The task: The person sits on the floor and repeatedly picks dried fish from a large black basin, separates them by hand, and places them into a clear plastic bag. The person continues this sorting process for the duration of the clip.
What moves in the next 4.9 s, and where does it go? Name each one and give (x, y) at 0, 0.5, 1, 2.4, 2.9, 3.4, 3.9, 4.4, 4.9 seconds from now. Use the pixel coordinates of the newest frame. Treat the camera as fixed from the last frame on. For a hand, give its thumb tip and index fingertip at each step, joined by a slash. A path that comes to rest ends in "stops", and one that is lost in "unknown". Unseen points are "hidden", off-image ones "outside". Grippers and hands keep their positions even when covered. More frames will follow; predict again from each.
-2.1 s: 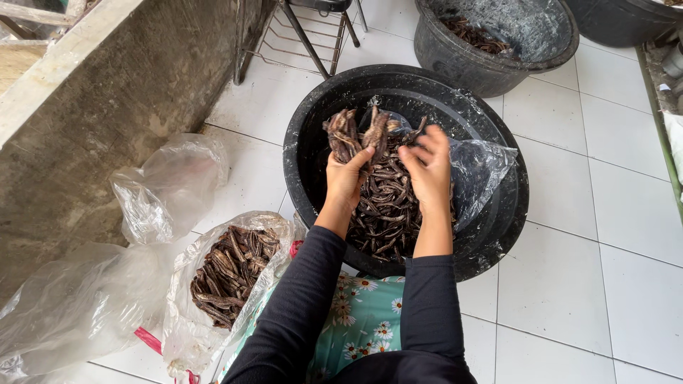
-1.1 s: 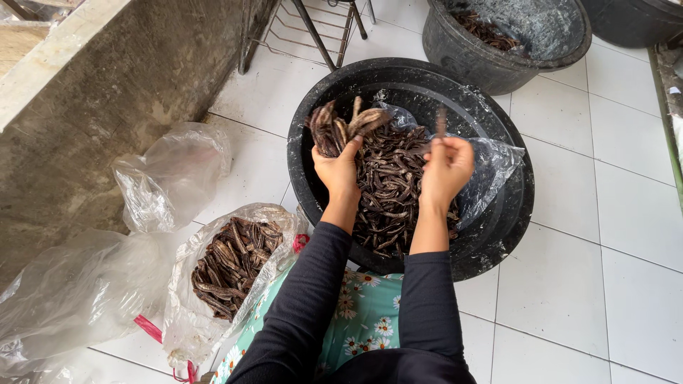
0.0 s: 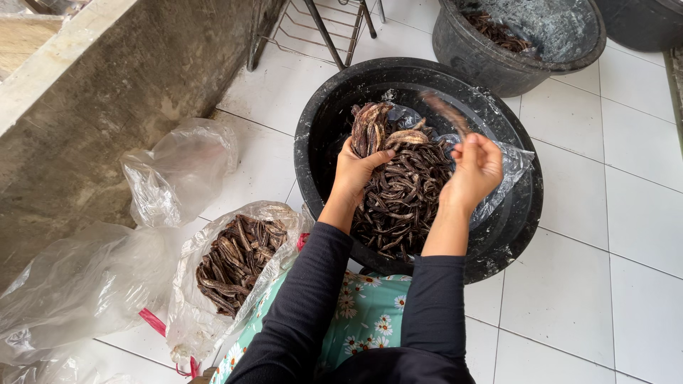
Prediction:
bunch of dried fish: (376, 130) (367, 128) (374, 127) (364, 123) (365, 123) (379, 125) (388, 143) (363, 141) (386, 139)
left hand: (391, 152)/(372, 134) (383, 143)/(367, 135) (392, 149)/(376, 136) (364, 133)/(362, 130) (372, 136)/(366, 132) (385, 142)/(380, 136) (395, 166)/(391, 146) (356, 132)/(366, 126) (392, 145)/(397, 146)
right hand: (470, 134)/(472, 132) (423, 145)/(425, 144) (428, 135)/(427, 136) (420, 144)/(423, 139) (393, 152)/(395, 144) (403, 150)/(408, 146) (419, 145)/(443, 116) (407, 153)/(413, 148) (396, 160)/(404, 139)

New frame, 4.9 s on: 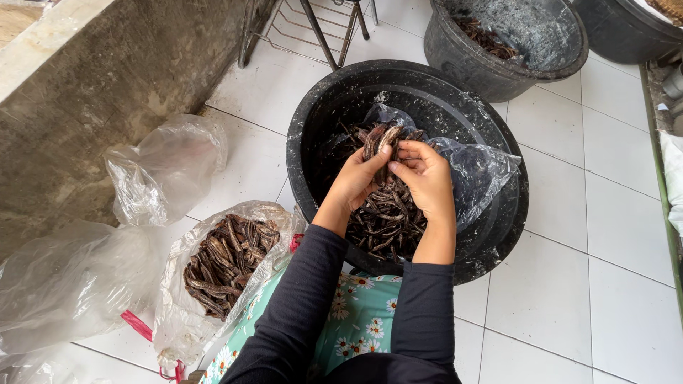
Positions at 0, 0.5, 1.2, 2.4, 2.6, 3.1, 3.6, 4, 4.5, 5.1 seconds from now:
bunch of dried fish: (379, 143) (378, 147) (384, 150) (390, 151) (380, 149) (363, 131) (351, 146) (371, 162) (384, 156) hidden
left hand: (386, 148)/(390, 150) (387, 163)/(383, 151) (392, 164)/(391, 153) (386, 148)/(392, 144) (377, 144)/(382, 138) (369, 131)/(366, 133) (351, 135)/(352, 139) (376, 154)/(377, 138) (396, 176)/(384, 157) (317, 219)/(321, 201)
right hand: (390, 164)/(398, 142) (419, 154)/(423, 145) (396, 157)/(396, 149) (397, 153)/(403, 137) (394, 161)/(401, 153) (403, 162)/(407, 159) (423, 149)/(441, 136) (412, 152)/(439, 132) (407, 161)/(408, 149) (402, 165)/(423, 142)

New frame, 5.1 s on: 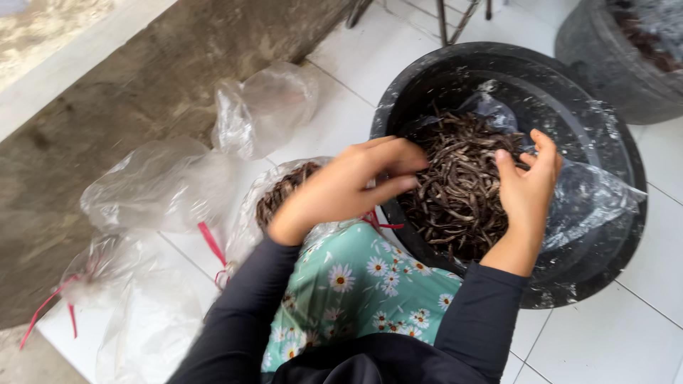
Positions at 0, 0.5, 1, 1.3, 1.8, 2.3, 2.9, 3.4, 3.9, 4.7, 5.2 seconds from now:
bunch of dried fish: hidden hidden hidden hidden (324, 195) (316, 186) (478, 104) (480, 121) (490, 132) (486, 142) (436, 112)
left hand: (398, 188)/(407, 171) (336, 202)/(351, 191) (340, 183)/(340, 178) (330, 185)/(331, 183) (316, 194)/(334, 183) (296, 205)/(296, 186) (482, 141)/(483, 114) (486, 138)/(492, 121) (491, 163)/(493, 144) (483, 169)/(489, 150) (460, 127)/(449, 119)
right hand: (498, 157)/(530, 137) (481, 157)/(500, 135) (484, 158)/(504, 136) (485, 158)/(506, 138) (473, 159)/(493, 138) (474, 159)/(493, 138) (576, 173)/(552, 132) (584, 159)/(616, 144) (508, 157)/(511, 148) (544, 156)/(576, 144) (555, 153)/(575, 140)

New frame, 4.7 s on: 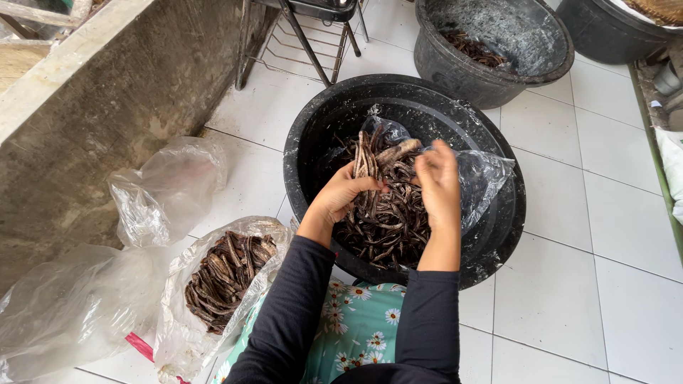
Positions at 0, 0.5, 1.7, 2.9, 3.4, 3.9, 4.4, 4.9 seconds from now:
bunch of dried fish: (372, 162) (328, 148) (371, 168) (366, 154) (374, 160) (370, 155) (360, 154) (365, 151)
left hand: (378, 185)/(378, 168) (350, 155)/(341, 151) (388, 184)/(384, 172) (379, 169)/(375, 158) (375, 166)/(380, 164) (373, 165)/(372, 161) (371, 166)/(370, 159) (361, 158)/(371, 152)
right hand: (420, 160)/(439, 144) (426, 155)/(436, 142) (442, 148)/(450, 141) (392, 169)/(396, 157) (401, 158)/(404, 158) (379, 169)/(385, 154) (405, 154)/(427, 136) (398, 158)/(420, 133)

